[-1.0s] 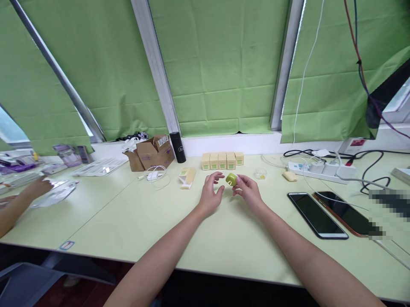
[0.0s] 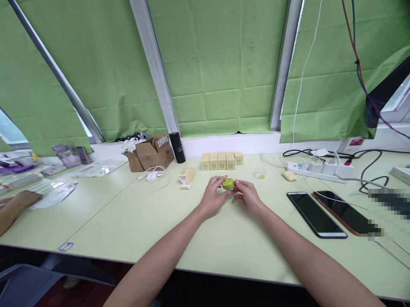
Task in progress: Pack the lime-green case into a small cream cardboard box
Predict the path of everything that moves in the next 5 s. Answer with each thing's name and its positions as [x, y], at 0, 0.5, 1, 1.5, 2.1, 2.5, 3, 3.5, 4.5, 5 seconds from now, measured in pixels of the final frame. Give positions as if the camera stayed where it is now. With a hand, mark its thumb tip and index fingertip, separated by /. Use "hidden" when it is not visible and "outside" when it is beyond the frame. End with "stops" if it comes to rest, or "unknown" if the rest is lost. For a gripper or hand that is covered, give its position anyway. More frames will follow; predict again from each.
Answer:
lime-green and white case: [228, 183] [224, 180] [223, 180] [220, 179] [216, 176] [216, 176] [217, 176] [219, 177] [224, 181] [225, 181]
clear plastic container with yellow sticker: [259, 174] [259, 174] [260, 175] [232, 185] [232, 182] [240, 180] [237, 182] [232, 185] [228, 189] [228, 190]
left hand: [231, 191]/[230, 179] [227, 181]/[225, 179] [223, 180]/[222, 179] [221, 178]/[221, 178] [216, 175]/[216, 175] [215, 175]/[216, 175] [217, 175]/[216, 175] [219, 177]/[219, 176] [225, 181]/[223, 178] [226, 183]/[224, 179]
right hand: [234, 179]/[231, 186] [241, 176]/[238, 176] [264, 179]/[264, 174] [239, 188]/[236, 187] [234, 183]/[232, 178] [244, 176]/[236, 175] [238, 180]/[237, 173] [234, 185]/[235, 175] [230, 190]/[230, 181] [230, 190]/[229, 181]

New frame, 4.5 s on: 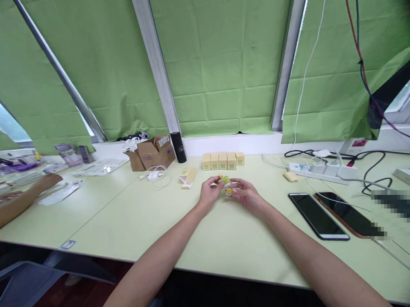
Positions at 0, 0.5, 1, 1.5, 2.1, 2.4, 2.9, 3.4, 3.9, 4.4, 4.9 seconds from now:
lime-green and white case: [225, 181] [226, 182] [226, 182] [226, 183] [229, 184] [230, 180] [230, 180] [233, 179] [233, 178] [229, 180] [227, 181]
clear plastic container with yellow sticker: [229, 189] [229, 190] [229, 189] [229, 189] [229, 189] [230, 183] [230, 183] [234, 183] [233, 181] [230, 184] [227, 185]
left hand: [226, 181]/[224, 178] [227, 183]/[225, 179] [227, 184]/[224, 179] [228, 184]/[225, 180] [226, 183]/[223, 178] [229, 188]/[224, 178] [230, 188]/[227, 177] [226, 184]/[224, 175] [224, 182]/[222, 176] [229, 186]/[224, 175] [229, 189]/[226, 178]
right hand: [231, 190]/[231, 181] [231, 190]/[230, 181] [231, 191]/[231, 181] [231, 191]/[231, 181] [232, 189]/[232, 180] [234, 183]/[236, 174] [233, 182]/[233, 175] [237, 180]/[235, 177] [239, 177]/[238, 175] [235, 183]/[236, 174] [232, 188]/[235, 173]

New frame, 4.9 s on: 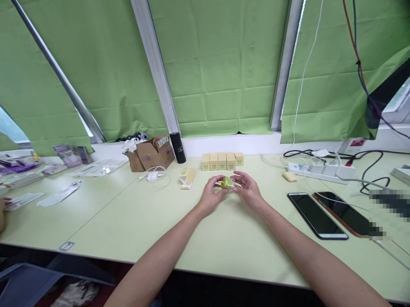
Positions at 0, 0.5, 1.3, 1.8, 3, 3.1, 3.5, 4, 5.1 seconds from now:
clear plastic container with yellow sticker: [227, 185] [223, 190] [224, 193] [223, 194] hidden hidden hidden hidden hidden
small cream cardboard box: [187, 177] [187, 177] [187, 177] [188, 174] [234, 169] [235, 170] [241, 171] [223, 185] [221, 175]
left hand: [228, 189]/[225, 178] [224, 192]/[225, 182] [225, 193]/[223, 181] [193, 180]/[192, 180] [229, 196]/[239, 189] [230, 198]/[239, 189] [225, 191]/[227, 182] [226, 192]/[222, 176] [218, 181]/[211, 167]
right hand: [232, 188]/[234, 174] [240, 181]/[241, 175] [238, 182]/[240, 177] [238, 182]/[239, 177] [233, 177]/[235, 171] [234, 178]/[236, 171] [237, 179]/[241, 177] [236, 191]/[227, 175] [239, 185]/[236, 172]

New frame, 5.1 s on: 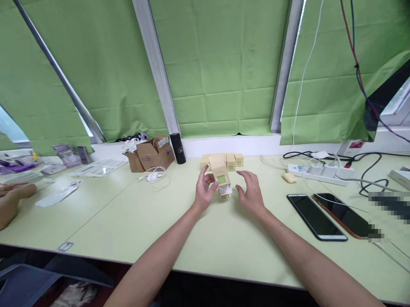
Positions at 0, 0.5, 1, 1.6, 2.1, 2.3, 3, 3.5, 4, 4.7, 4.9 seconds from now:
left hand: [218, 182]/[211, 168] [218, 179]/[209, 173] [218, 179]/[212, 175] [221, 185]/[219, 174] [223, 186]/[223, 175] [223, 185]/[222, 176] [222, 185]/[222, 177] [222, 188]/[224, 173] [230, 195]/[225, 172] [223, 186]/[220, 174] [222, 185]/[220, 175]
right hand: [239, 186]/[236, 173] [237, 187]/[234, 172] [233, 188]/[228, 177] [234, 186]/[230, 175] [233, 187]/[230, 176] [233, 187]/[230, 176] [232, 186]/[230, 176] [233, 183]/[232, 174] [234, 182]/[233, 174] [233, 186]/[230, 176] [231, 187]/[229, 176]

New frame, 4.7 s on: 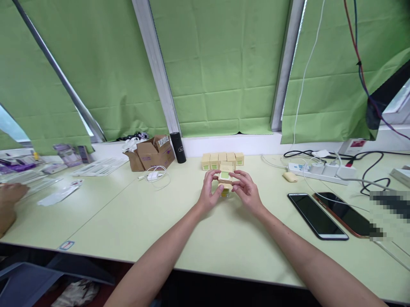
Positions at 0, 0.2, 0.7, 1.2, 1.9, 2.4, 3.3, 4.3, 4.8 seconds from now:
small cream cardboard box: [225, 176] [225, 176] [224, 177] [224, 177] [224, 177] [224, 177] [224, 175] [215, 169] [208, 171]
left hand: [223, 185]/[221, 173] [223, 184]/[220, 174] [222, 184]/[219, 175] [222, 184]/[219, 175] [222, 183]/[219, 175] [224, 185]/[220, 175] [223, 184]/[220, 177] [218, 180]/[212, 169] [209, 176]/[205, 173]
right hand: [234, 185]/[230, 175] [232, 186]/[229, 175] [230, 188]/[228, 177] [230, 188]/[228, 177] [229, 188]/[228, 177] [230, 186]/[228, 177] [231, 184]/[227, 179] [226, 197]/[222, 177] [228, 193]/[224, 176]

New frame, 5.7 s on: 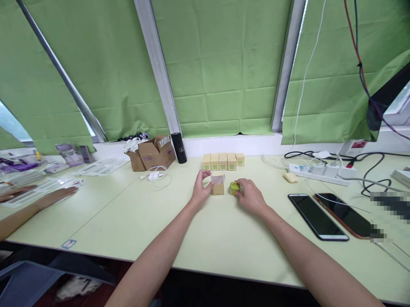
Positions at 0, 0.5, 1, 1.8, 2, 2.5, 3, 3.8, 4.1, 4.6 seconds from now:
lime-green and white case: [234, 187] [236, 186] [248, 172] [233, 175] [233, 176] [231, 182] [229, 185] [228, 187] stops
clear plastic container with yellow sticker: [233, 191] [234, 190] [245, 174] [230, 178] [231, 178] [229, 185] [228, 189] [228, 190] hidden hidden
small cream cardboard box: [218, 186] [218, 187] [224, 192] [228, 195] stops
left hand: [214, 181]/[210, 175] [214, 177]/[215, 175] [219, 183]/[221, 175] [223, 186]/[225, 177] [221, 187]/[224, 177] [219, 190]/[223, 177] stops
right hand: [239, 193]/[234, 185] [239, 191]/[235, 184] [248, 176]/[251, 169] [235, 182]/[234, 171] [235, 183]/[234, 172] [235, 189]/[232, 180] [233, 191]/[230, 185] [234, 185]/[229, 186] [232, 186]/[229, 189] [231, 188]/[227, 190]

